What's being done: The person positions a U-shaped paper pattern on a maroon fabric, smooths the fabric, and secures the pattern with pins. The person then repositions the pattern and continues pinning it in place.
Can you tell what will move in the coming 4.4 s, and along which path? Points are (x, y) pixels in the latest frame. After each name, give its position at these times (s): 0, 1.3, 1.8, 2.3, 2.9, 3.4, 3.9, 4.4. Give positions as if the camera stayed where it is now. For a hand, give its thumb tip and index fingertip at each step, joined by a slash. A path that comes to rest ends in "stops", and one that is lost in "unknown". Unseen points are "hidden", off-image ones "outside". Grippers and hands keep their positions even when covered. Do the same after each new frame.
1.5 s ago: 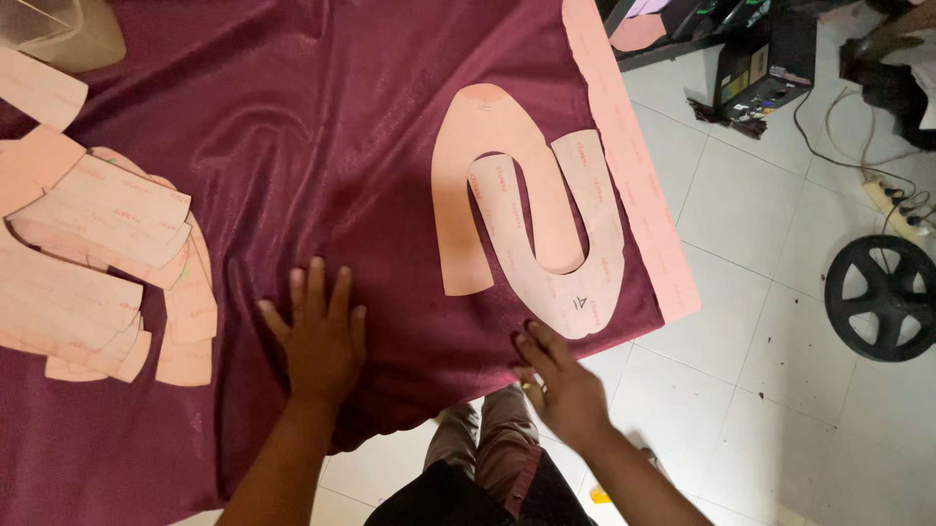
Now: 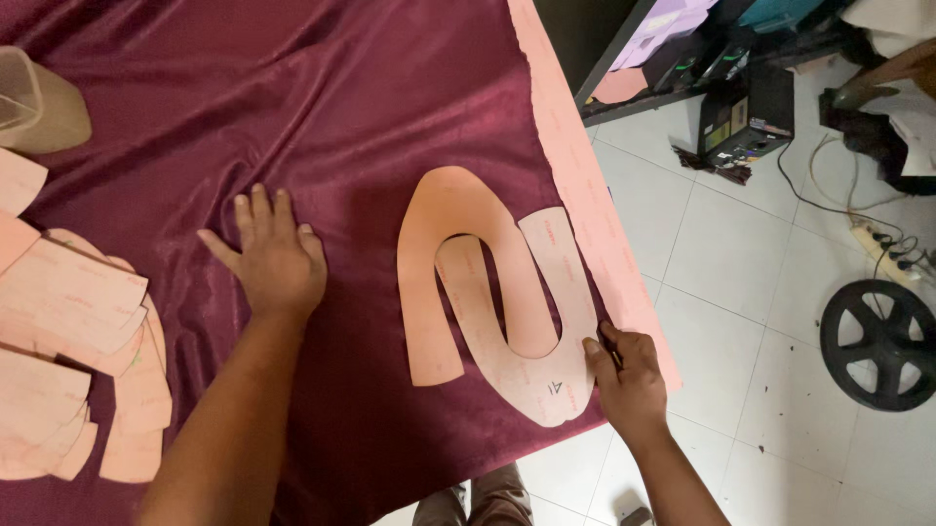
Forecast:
pale U-shaped paper pattern marked 41: (550, 374) (555, 383) (558, 351) (551, 337) (557, 339) stops
maroon fabric: (307, 285) (300, 283) (297, 297) (286, 304) stops
thin wooden pin: hidden hidden (622, 318) (609, 299) (572, 266) stops
left hand: (305, 227)/(277, 188) (387, 263)/(366, 210) (449, 365)/(410, 319) (425, 342)/(408, 305) (426, 338)/(417, 306) (434, 336)/(421, 305) (436, 336)/(417, 301) (445, 346)/(414, 301)
right hand: (592, 346)/(606, 327) (586, 334)/(608, 326) (576, 331)/(610, 300) (567, 313)/(598, 284) (536, 283)/(560, 263) (538, 281)/(561, 251) (540, 280)/(563, 250) (546, 277)/(558, 252)

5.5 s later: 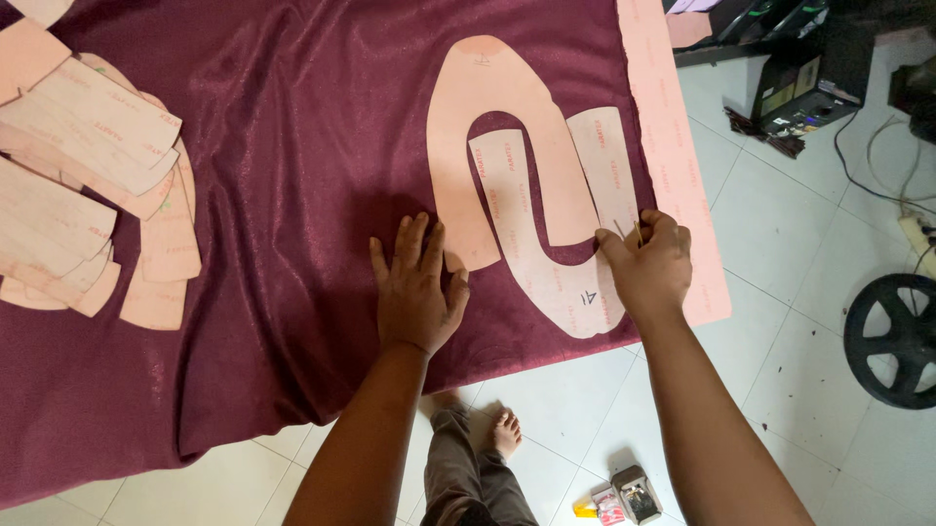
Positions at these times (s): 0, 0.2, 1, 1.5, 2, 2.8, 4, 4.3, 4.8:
thin wooden pin: (639, 229) (642, 229) (640, 234) (649, 283) (645, 281) (608, 246) (618, 251) (615, 251) (640, 320)
right hand: (600, 237)/(648, 219) (600, 237)/(646, 226) (604, 237)/(645, 223) (603, 281)/(648, 262) (599, 284)/(651, 260) (587, 243)/(601, 217) (591, 248)/(606, 225) (588, 247)/(603, 224) (588, 332)/(660, 288)

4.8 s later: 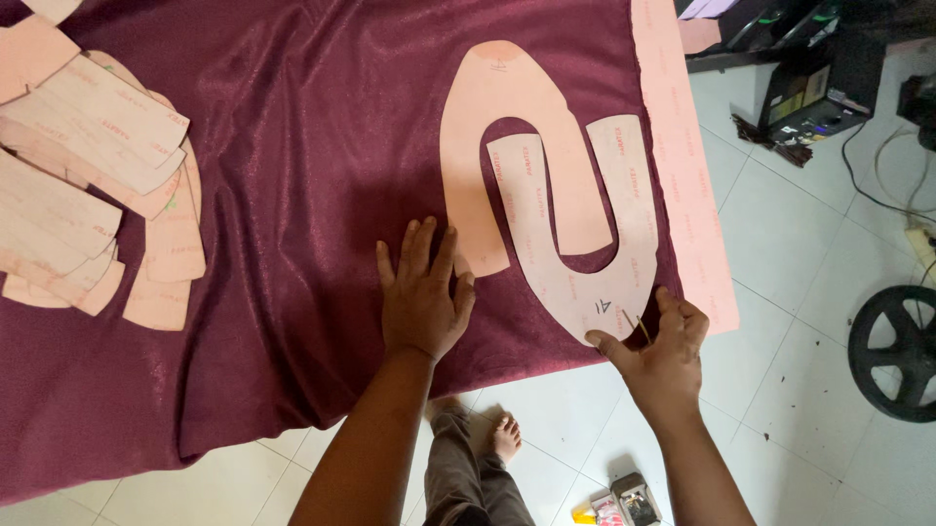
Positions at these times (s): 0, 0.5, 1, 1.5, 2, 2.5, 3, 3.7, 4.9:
thin wooden pin: (643, 327) (640, 319) (640, 319) (642, 321) (649, 293) hidden hidden hidden (638, 255)
right hand: (591, 339)/(664, 296) (586, 331)/(655, 285) (587, 330)/(658, 283) (590, 329)/(661, 283) (618, 285)/(656, 268) (606, 252)/(667, 235) (609, 254)/(658, 235) (625, 252)/(668, 232) (613, 257)/(628, 231)

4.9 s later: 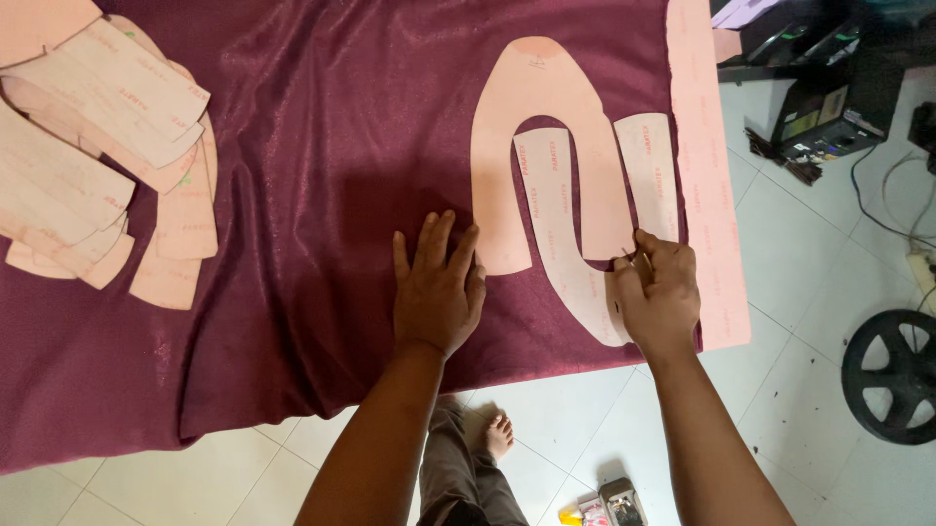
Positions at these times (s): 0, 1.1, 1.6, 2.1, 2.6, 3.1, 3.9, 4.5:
pale U-shaped paper pattern marked 41: (595, 292) (604, 291) (603, 292) (601, 292) (600, 289) (606, 294) (606, 294) (606, 259)
maroon fabric: (347, 175) (347, 175) (347, 175) (347, 175) (347, 175) (352, 160) (358, 135) (368, 101)
thin wooden pin: (646, 263) (674, 283) (666, 283) (667, 281) (655, 280) (518, 372) (602, 134) hidden
left hand: (480, 268)/(473, 228) (485, 270)/(476, 226) (485, 271)/(474, 228) (476, 264)/(467, 224) (482, 280)/(466, 223) (370, 350)/(374, 307) (391, 191)/(369, 150) (395, 184)/(364, 127)
right hand: (621, 263)/(638, 237) (618, 293)/(674, 276) (615, 294)/(668, 272) (614, 293)/(672, 270) (612, 286)/(668, 265) (513, 381)/(528, 346) (599, 134)/(602, 102) (637, 175)/(647, 154)

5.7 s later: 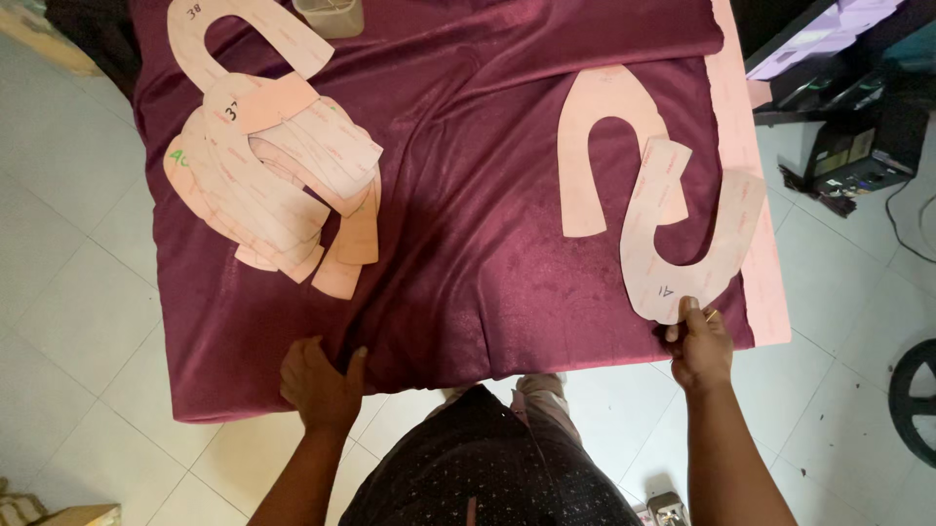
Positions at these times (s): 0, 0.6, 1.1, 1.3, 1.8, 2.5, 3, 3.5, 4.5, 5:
pale U-shaped paper pattern marked 41: (677, 282) (681, 282) (689, 285) (688, 286) (683, 294) (682, 301) (674, 309) (522, 266) stops
maroon fabric: (446, 175) (453, 176) (455, 164) (447, 167) (447, 167) (448, 167) (435, 178) (419, 174) (419, 153) (424, 135)
pile of U-shaped paper patterns: (278, 175) (278, 175) (280, 176) (273, 172) (246, 173) (245, 159) (229, 158) stops
thin wooden pin: (711, 316) (722, 318) (736, 325) (736, 327) (730, 344) (730, 358) (726, 374) (727, 276) (727, 61) (734, 94)
left hand: (356, 347)/(318, 336) (278, 305)/(270, 292) (268, 268)/(235, 247) (254, 244)/(242, 241) (378, 172)/(358, 138) (416, 167)/(390, 129) (383, 132)/(348, 91) (382, 299)/(361, 263) (401, 311)/(367, 279) (405, 232)/(388, 204)
right hand: (688, 293)/(684, 304) (694, 292)/(686, 300) (707, 299)/(705, 311) (707, 303)/(703, 315) (704, 324)/(699, 337) (703, 340)/(694, 350) (694, 357)/(687, 366) (612, 290)/(618, 285) (688, 53)/(695, 65) (701, 80)/(722, 86)

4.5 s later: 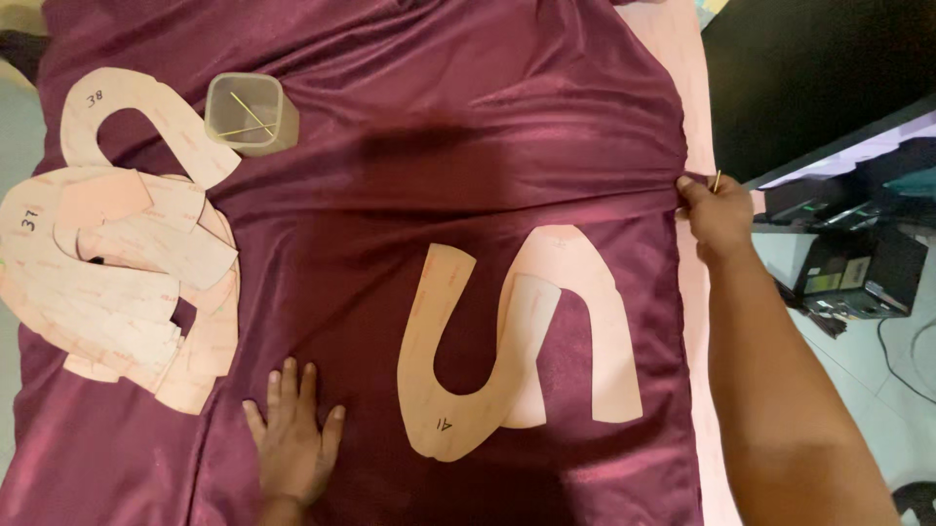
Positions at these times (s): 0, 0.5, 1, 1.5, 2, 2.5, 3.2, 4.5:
maroon fabric: (358, 263) (362, 250) (374, 257) (355, 250) (370, 251) (358, 236) (374, 234) (373, 239)
thin wooden pin: (717, 181) (722, 214) (704, 405) (703, 493) hidden hidden hidden hidden
left hand: (337, 406)/(305, 365) (348, 326)/(334, 292) (368, 238)/(342, 194) (338, 516)/(323, 460) (344, 496)/(345, 437) (360, 443)/(322, 426) (374, 442)/(369, 415) (427, 481)/(438, 433)
right hand: (676, 167)/(683, 178) (688, 196)/(710, 202) (675, 397)/(691, 405) (666, 480)/(687, 497) (637, 451)/(665, 422) (616, 424)/(633, 389) (660, 375)/(682, 363) (533, 375)/(565, 332)

